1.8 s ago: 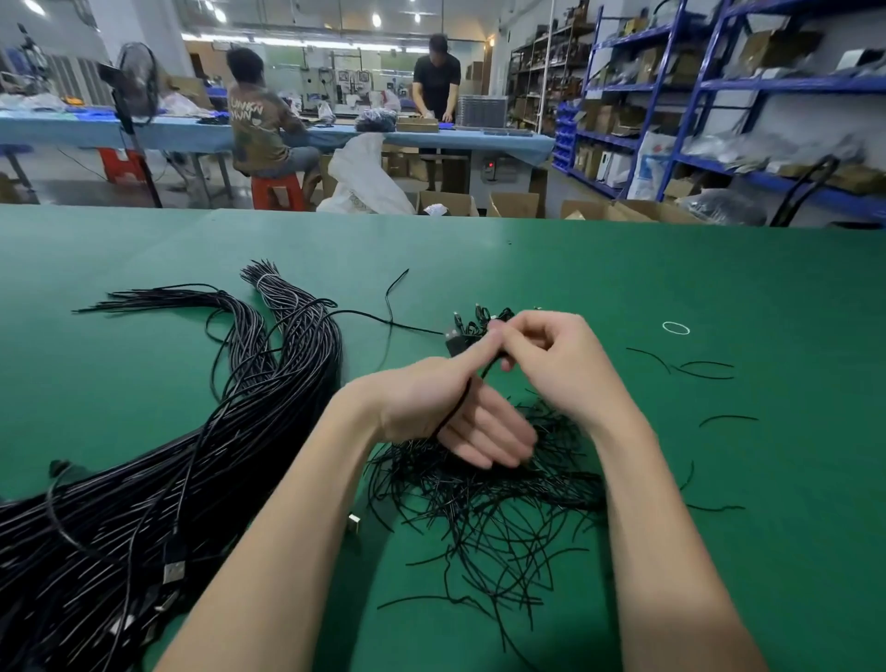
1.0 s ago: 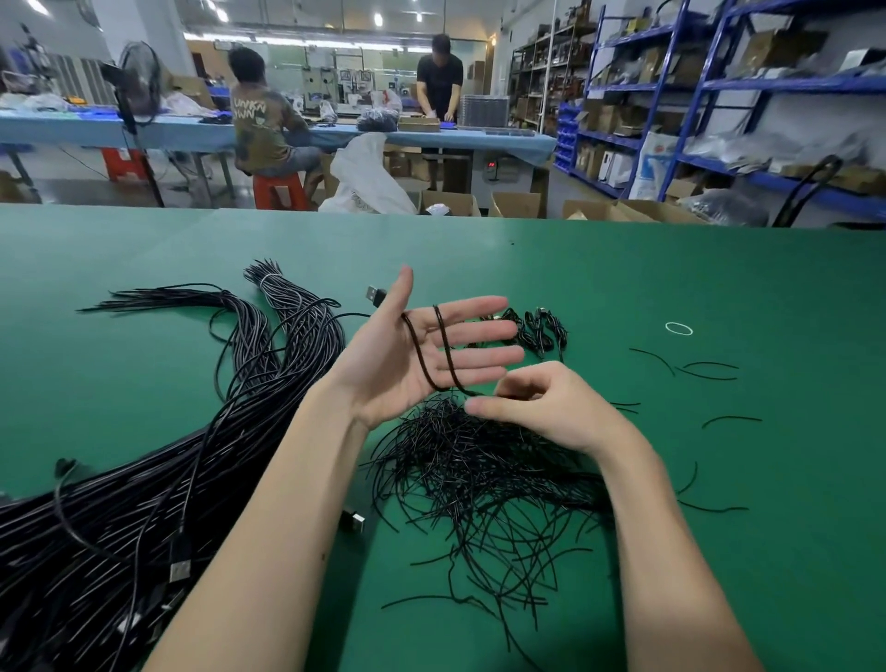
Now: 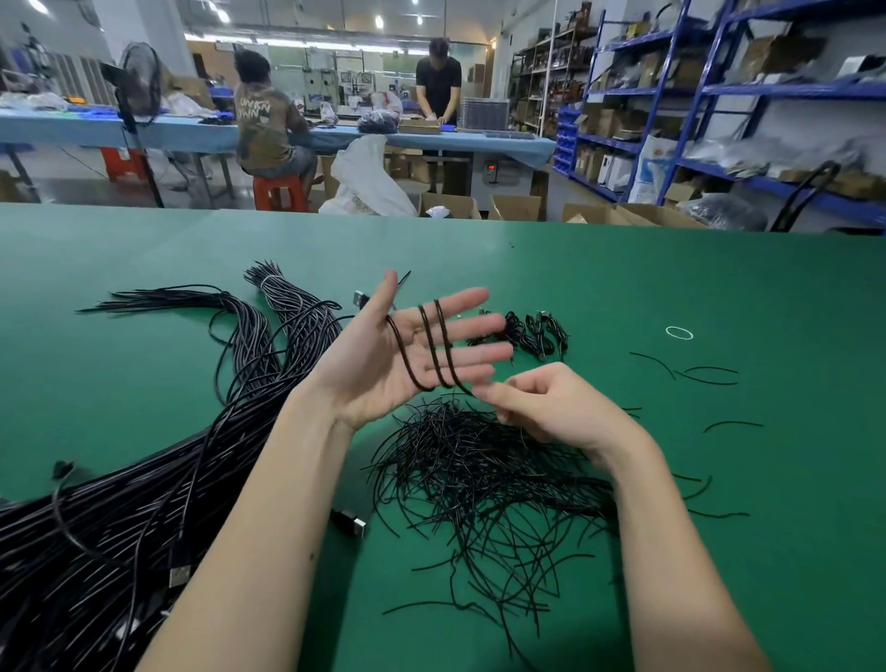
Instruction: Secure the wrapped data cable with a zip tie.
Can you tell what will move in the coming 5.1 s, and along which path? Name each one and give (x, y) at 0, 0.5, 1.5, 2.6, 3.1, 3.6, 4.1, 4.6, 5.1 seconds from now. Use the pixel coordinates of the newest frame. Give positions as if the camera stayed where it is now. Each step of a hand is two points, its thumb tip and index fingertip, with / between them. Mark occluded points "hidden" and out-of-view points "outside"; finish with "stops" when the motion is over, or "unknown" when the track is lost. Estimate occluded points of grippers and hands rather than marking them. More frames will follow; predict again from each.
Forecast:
black USB data cable: (431, 346) (461, 391) (462, 363) (494, 389) (507, 373) (502, 365) (496, 365) (511, 364) (513, 355)
left hand: (405, 272)/(494, 306) (471, 324)/(509, 389) (467, 311)/(511, 330) (527, 372)/(533, 394) (521, 342)/(531, 367) (507, 321)/(536, 342) (516, 351)/(531, 365) (520, 350)/(532, 384) (511, 356)/(501, 358)
right hand: (467, 388)/(495, 424) (503, 355)/(491, 357) (476, 352)/(484, 350) (477, 325)/(494, 360) (498, 306)/(516, 349) (510, 319)/(509, 322) (495, 324)/(495, 325) (501, 326)/(505, 353) (508, 329)/(509, 333)

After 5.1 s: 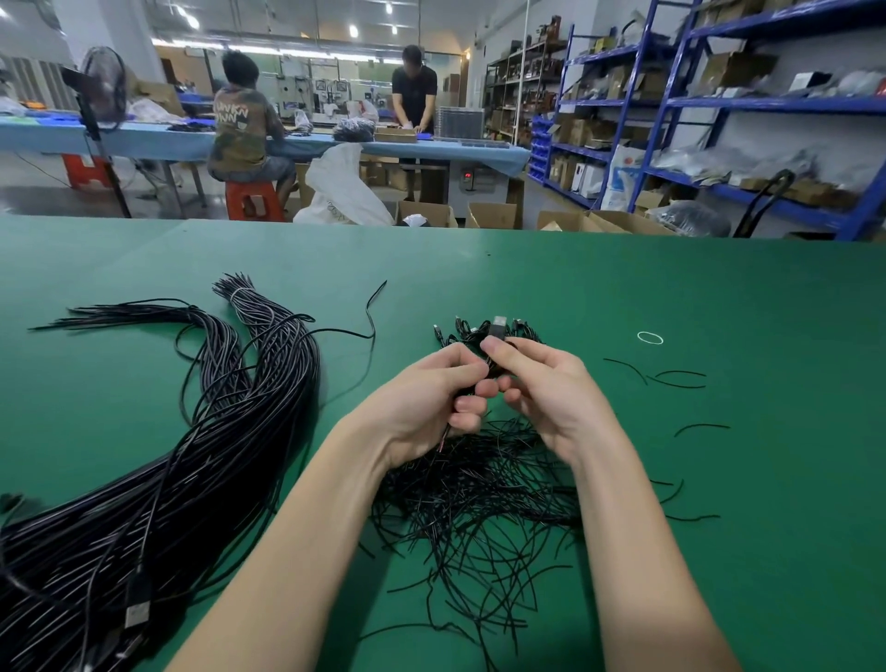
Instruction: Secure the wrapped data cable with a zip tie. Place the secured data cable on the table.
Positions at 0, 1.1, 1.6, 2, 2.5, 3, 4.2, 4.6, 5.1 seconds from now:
black USB data cable: (487, 367) (451, 359) (441, 358) (445, 356) (467, 356) (479, 354) (486, 352) (491, 353) (482, 344)
thin black twist tie: hidden hidden (485, 421) (496, 402) (476, 359) (482, 363) (493, 355) (498, 351) (481, 337)
left hand: (485, 368)/(475, 371) (461, 361)/(461, 361) (449, 354)/(450, 354) (452, 355)/(452, 355) (469, 362)/(469, 359) (474, 358)/(484, 366) (486, 353)/(503, 359) (496, 350)/(505, 343) (482, 347)/(473, 345)
right hand: (481, 342)/(483, 345) (473, 451)/(479, 447) (489, 430)/(494, 425) (502, 408)/(507, 410) (479, 364)/(479, 360) (483, 370)/(478, 373) (494, 363)/(493, 351) (493, 356)/(489, 347) (476, 342)/(481, 329)

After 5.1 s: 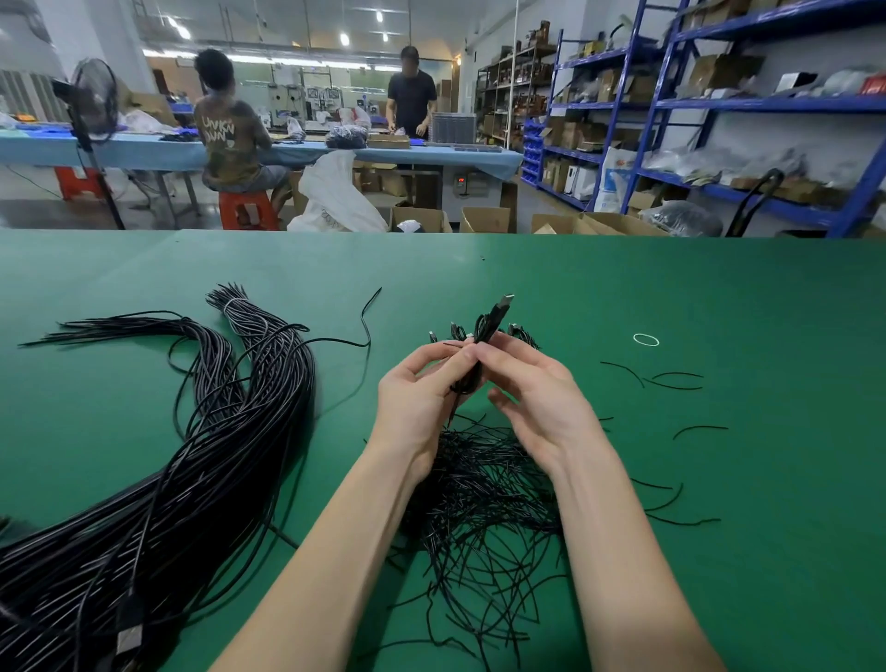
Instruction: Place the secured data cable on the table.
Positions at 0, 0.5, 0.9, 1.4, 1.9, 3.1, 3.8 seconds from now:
black USB data cable: (478, 352) (482, 346) (481, 344) (484, 338) (493, 339) (481, 358) (471, 352)
thin black twist tie: (476, 345) (484, 339) (481, 342) (480, 346) (488, 348) (486, 365) (478, 358)
left hand: (477, 355)/(469, 353) (481, 351)/(477, 341) (479, 348)/(475, 345) (480, 356)/(478, 352) (485, 358)/(492, 351) (485, 365)/(486, 356) (477, 359)/(470, 355)
right hand: (471, 350)/(476, 336) (482, 341)/(473, 335) (483, 326)/(473, 332) (479, 326)/(477, 338) (484, 357)/(485, 344) (484, 374)/(508, 333) (478, 364)/(489, 351)

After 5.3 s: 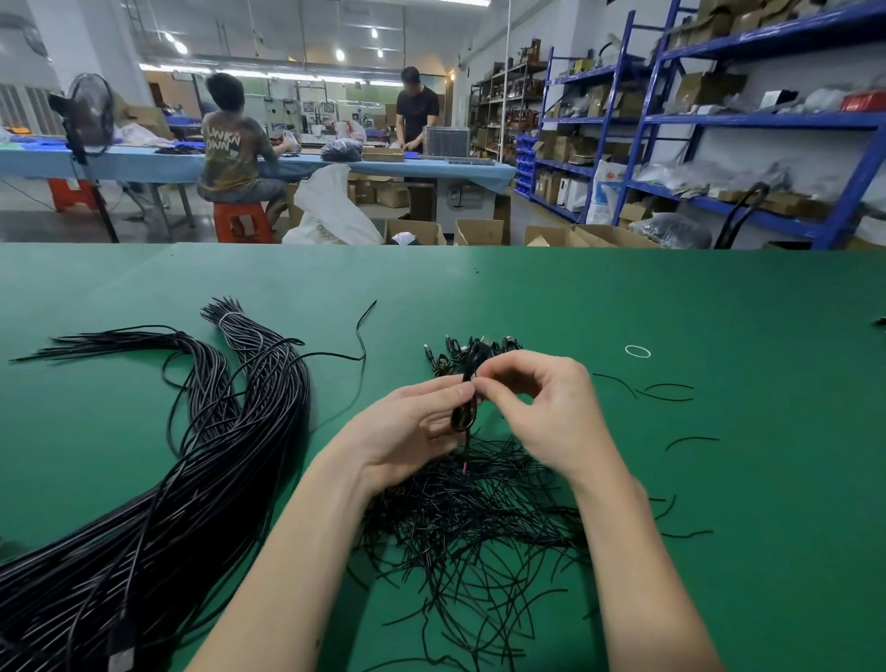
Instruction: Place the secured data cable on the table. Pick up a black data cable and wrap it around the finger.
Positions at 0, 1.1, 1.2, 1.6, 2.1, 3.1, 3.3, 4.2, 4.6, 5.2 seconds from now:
black USB data cable: (468, 389) (464, 386) (463, 385) (454, 389) (453, 380) (448, 377) (446, 378) (448, 368) (442, 359) (456, 361)
thin black twist tie: (473, 384) (468, 389) (467, 388) (456, 391) (460, 383) (457, 373) (454, 377) (459, 370) (455, 359) (466, 366)
left hand: (475, 394)/(489, 389) (467, 393)/(466, 378) (466, 394)/(467, 378) (451, 392)/(462, 383) (455, 389)/(454, 374) (453, 377)/(452, 368) (452, 381)/(453, 372) (454, 373)/(454, 361) (443, 364)/(441, 350) (453, 369)/(461, 352)
right hand: (475, 379)/(474, 379) (470, 392)/(470, 384) (469, 393)/(470, 385) (457, 389)/(457, 394) (462, 388)/(460, 392) (467, 392)/(463, 370) (456, 386)/(459, 378) (470, 371)/(467, 380) (462, 363)/(457, 360) (468, 376)/(460, 378)

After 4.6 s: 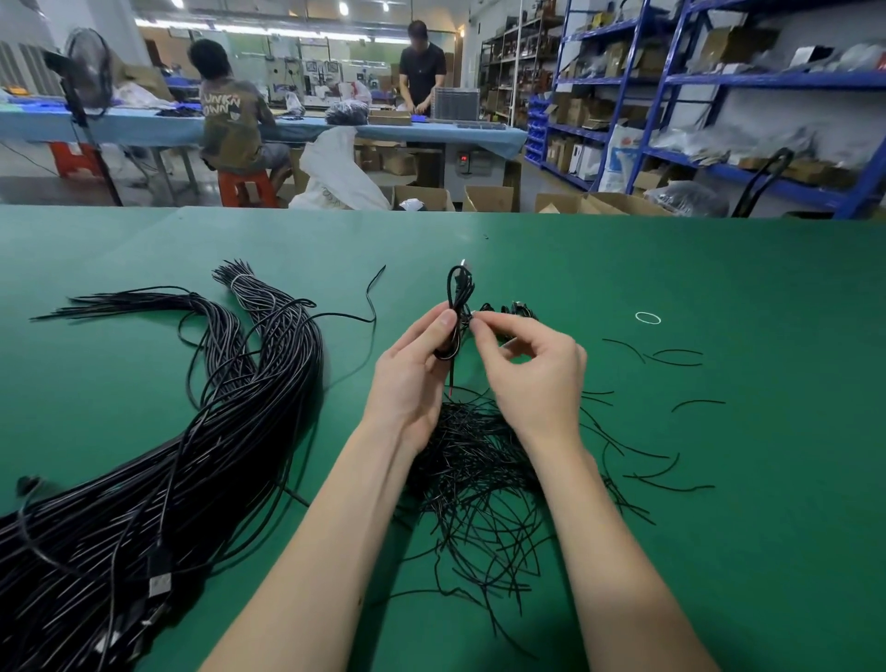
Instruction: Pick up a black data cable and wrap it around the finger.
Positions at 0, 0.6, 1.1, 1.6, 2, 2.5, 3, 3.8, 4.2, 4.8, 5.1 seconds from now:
black USB data cable: (455, 314) (471, 314) (454, 315) (456, 316) (441, 316) (430, 315) (419, 316) (414, 334) stops
black USB data cable: (255, 327) (255, 327) (255, 327) (255, 327) (255, 327) (255, 327) (255, 327) (255, 327) (255, 327) (393, 313) (466, 329)
thin black twist tie: (468, 317) (479, 322) (461, 323) (463, 323) (445, 322) (439, 320) hidden hidden hidden hidden hidden
left hand: (455, 322)/(453, 309) (466, 325)/(474, 308) (450, 324)/(450, 311) (457, 325)/(454, 311) (439, 321)/(448, 317) (409, 349)/(412, 332) (396, 359)/(401, 343) (386, 364)/(390, 348) (354, 376)/(363, 358) (366, 323)/(357, 302) (373, 302)/(407, 319)
right hand: (474, 320)/(470, 317) (481, 332)/(473, 333) (466, 332)/(466, 324) (457, 334)/(454, 343) (448, 330)/(453, 332) (440, 324)/(440, 318) (415, 346)/(420, 334) (381, 291)/(373, 302) (320, 345)/(276, 330) (461, 303)/(450, 300) (534, 339)/(512, 323)

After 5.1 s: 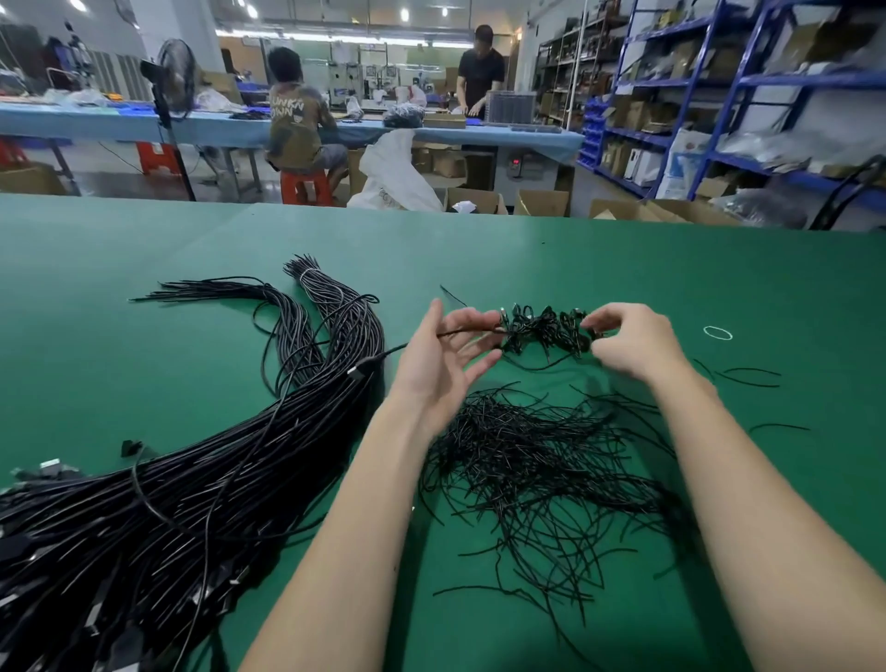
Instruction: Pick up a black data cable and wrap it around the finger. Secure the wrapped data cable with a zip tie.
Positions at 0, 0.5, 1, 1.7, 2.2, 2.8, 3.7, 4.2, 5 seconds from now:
black USB data cable: (533, 331) (481, 372) (480, 389) (469, 353) (480, 367) (468, 349) (501, 371) (502, 366) (529, 401)
left hand: (446, 300)/(481, 317) (455, 302)/(520, 318) (477, 285)/(559, 366) (432, 293)/(521, 321) (473, 290)/(565, 343) (437, 293)/(511, 312) (494, 307)/(551, 361) (492, 311)/(542, 325) (577, 378)/(591, 385)
right hand: (602, 346)/(579, 328) (494, 380)/(490, 404) (519, 389)/(542, 392) (494, 348)/(507, 382) (547, 369)/(569, 381) (500, 352)/(497, 379) (534, 319)/(519, 329) (521, 358)/(523, 353) (459, 334)/(460, 326)

